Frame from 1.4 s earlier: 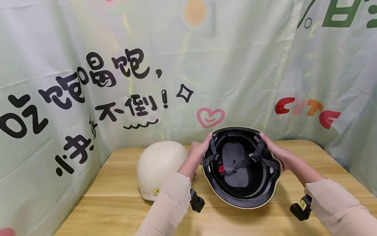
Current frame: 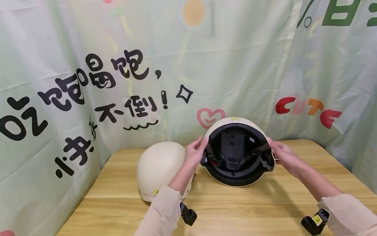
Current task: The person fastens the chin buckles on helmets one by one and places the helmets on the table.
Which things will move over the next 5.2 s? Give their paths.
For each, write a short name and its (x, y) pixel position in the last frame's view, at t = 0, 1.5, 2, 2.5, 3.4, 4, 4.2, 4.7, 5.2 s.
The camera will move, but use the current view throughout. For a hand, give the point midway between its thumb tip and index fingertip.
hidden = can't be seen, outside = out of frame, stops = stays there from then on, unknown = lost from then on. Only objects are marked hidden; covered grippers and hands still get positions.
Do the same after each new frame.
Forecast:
cream helmet with yellow sticker: (237, 152) (237, 142) (238, 144) (239, 151) (239, 168) (237, 176) stops
left hand: (208, 137) (210, 144) (213, 150) (212, 157) (212, 175) (211, 185) (212, 186) (212, 184) (215, 191)
right hand: (269, 143) (270, 148) (271, 153) (272, 163) (269, 180) (269, 188) (267, 189) (263, 189) (266, 186)

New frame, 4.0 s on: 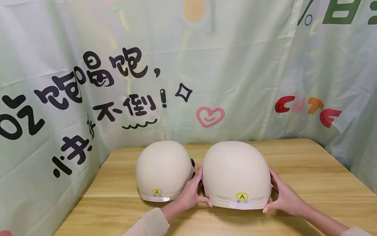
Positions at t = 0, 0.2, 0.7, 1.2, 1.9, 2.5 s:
left hand: (210, 184) (211, 185) (211, 184) (215, 190) (217, 188) (217, 185)
right hand: (268, 188) (267, 189) (263, 188) (266, 185) (264, 183) (264, 179)

